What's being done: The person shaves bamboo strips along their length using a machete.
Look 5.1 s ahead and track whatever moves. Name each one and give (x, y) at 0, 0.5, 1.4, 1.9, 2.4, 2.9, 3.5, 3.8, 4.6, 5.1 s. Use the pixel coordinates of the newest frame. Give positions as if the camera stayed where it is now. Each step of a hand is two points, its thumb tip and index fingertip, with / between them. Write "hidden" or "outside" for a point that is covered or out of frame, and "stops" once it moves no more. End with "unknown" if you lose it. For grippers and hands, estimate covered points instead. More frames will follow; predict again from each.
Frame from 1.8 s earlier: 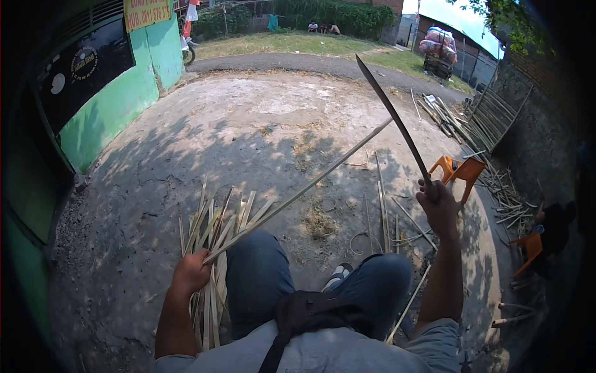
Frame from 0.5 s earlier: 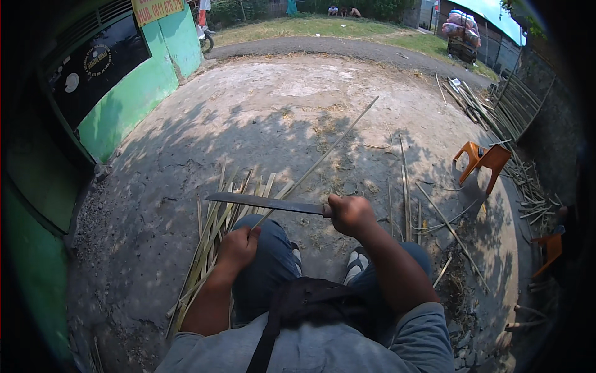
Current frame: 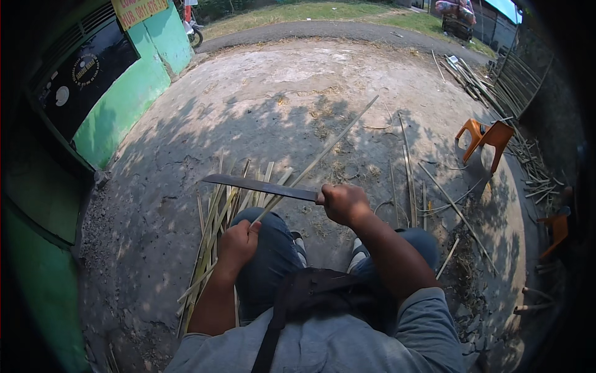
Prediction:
machete: (272, 188) (277, 172) (307, 142) (300, 144) (275, 192) (271, 188) (273, 185) (311, 141) (320, 131) (301, 145)
right hand: (321, 197)/(330, 197) (328, 187)/(335, 191) (349, 172)/(354, 175) (346, 172)/(350, 174) (325, 195)/(333, 195) (325, 194)/(330, 195) (330, 191)/(335, 192) (352, 170)/(357, 171) (358, 168)/(362, 169) (348, 172)/(353, 176)

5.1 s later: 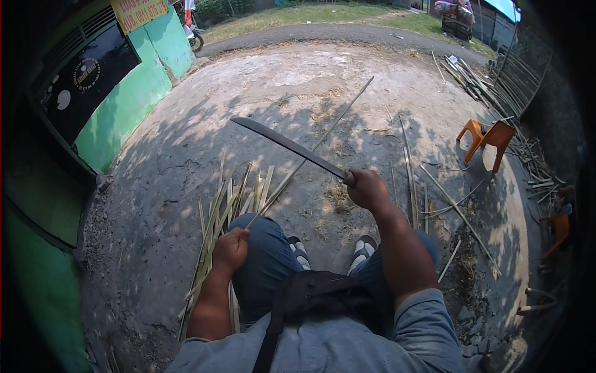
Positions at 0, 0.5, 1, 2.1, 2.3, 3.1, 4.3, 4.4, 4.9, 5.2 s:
machete: (298, 149) (282, 176) (272, 201) (273, 187) (267, 200) (297, 158) (272, 188) (271, 191) (293, 172) (292, 167)
long thin bamboo strip: (284, 184) (285, 187) (285, 194) (281, 177) (286, 185) (285, 195) (280, 196) (280, 196) (283, 202) (282, 200)
right hand: (346, 175)/(351, 179) (333, 189)/(338, 190) (325, 202)/(331, 204) (328, 197)/(329, 199) (322, 201)/(324, 202) (340, 184)/(342, 185) (325, 196)/(332, 197) (323, 199)/(330, 199) (337, 190)/(341, 191) (339, 190)/(341, 191)

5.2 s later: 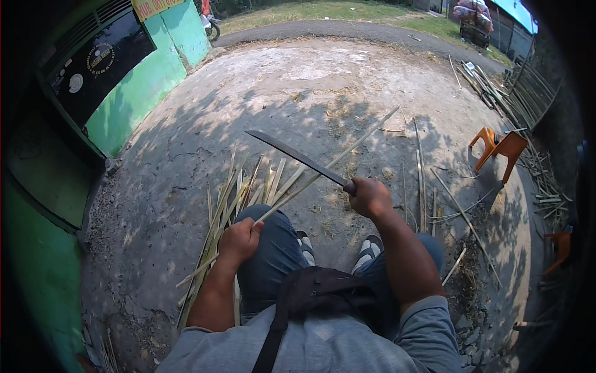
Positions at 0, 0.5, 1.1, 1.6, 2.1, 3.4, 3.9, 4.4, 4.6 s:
machete: (306, 161) (282, 185) (282, 185) (289, 178) (295, 176) (322, 151) (310, 165) (292, 184) (339, 138)
long thin bamboo strip: (294, 194) (299, 185) (300, 185) (299, 184) hidden (304, 186) (308, 184) stops
right hand: (352, 187)/(354, 189) (332, 196)/(340, 198) (334, 194)/(340, 196) (342, 188)/(347, 190) (347, 187)/(350, 188) (362, 175)/(365, 179) (361, 182)/(362, 183) (350, 188)/(351, 189) (374, 176)/(376, 177)

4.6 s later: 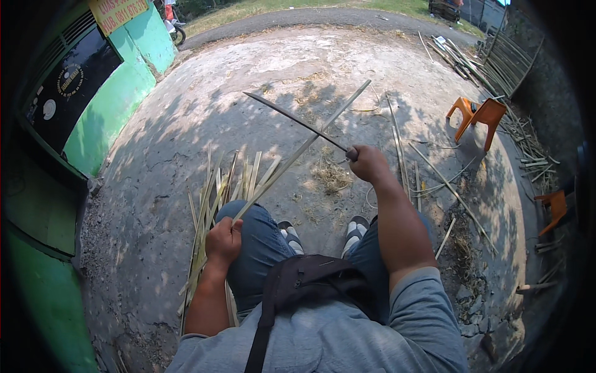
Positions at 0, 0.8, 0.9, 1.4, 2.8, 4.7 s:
machete: (305, 124) (316, 102) (290, 130) (319, 110) (369, 87) (420, 252)
long thin bamboo strip: (280, 173) (284, 158) (280, 154) (286, 165) (213, 161) hidden
long thin bamboo strip: (403, 160) (403, 160) (403, 160) (403, 160) (403, 160) (408, 199)
left hand: (241, 219)/(233, 228) (240, 218)/(232, 228) (239, 216)/(232, 227) (239, 218)/(231, 228) (194, 233)/(194, 242) (213, 280)/(212, 284)
right hand: (347, 157)/(348, 158) (355, 146)/(357, 146) (342, 154)/(343, 153) (358, 143)/(359, 144) (363, 140)/(367, 140) (411, 267)/(415, 269)

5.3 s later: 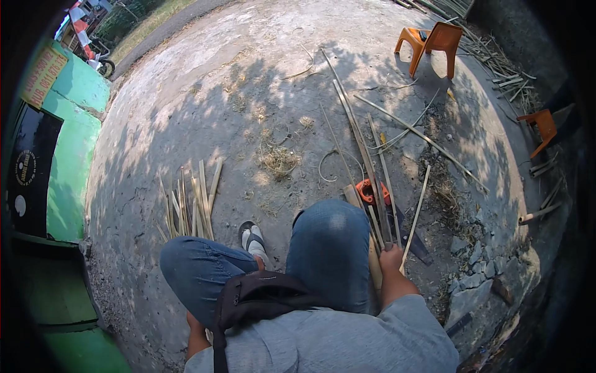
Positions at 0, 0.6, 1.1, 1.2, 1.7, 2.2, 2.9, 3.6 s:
machete: (385, 219) (390, 216) (395, 224) (398, 224) (399, 229) (394, 234) (402, 219) (373, 185)
long thin bamboo strip: (364, 152) (362, 149) (368, 147) (372, 147) (373, 148) (372, 151) (375, 145) (319, 114)
left hand: (204, 300)/(200, 299) (211, 309)/(205, 308) (215, 294)/(211, 293) (217, 289)/(215, 288) (217, 295)/(221, 298) (223, 296)/(227, 299) (197, 285)/(199, 286) (163, 209)/(138, 196)
right hand: (385, 248)/(392, 245) (391, 245)/(397, 240) (401, 252)/(402, 252) (403, 253)/(403, 253) (403, 249)/(402, 255) (396, 251)/(397, 256) (411, 263)/(437, 233) (423, 277)/(449, 211)

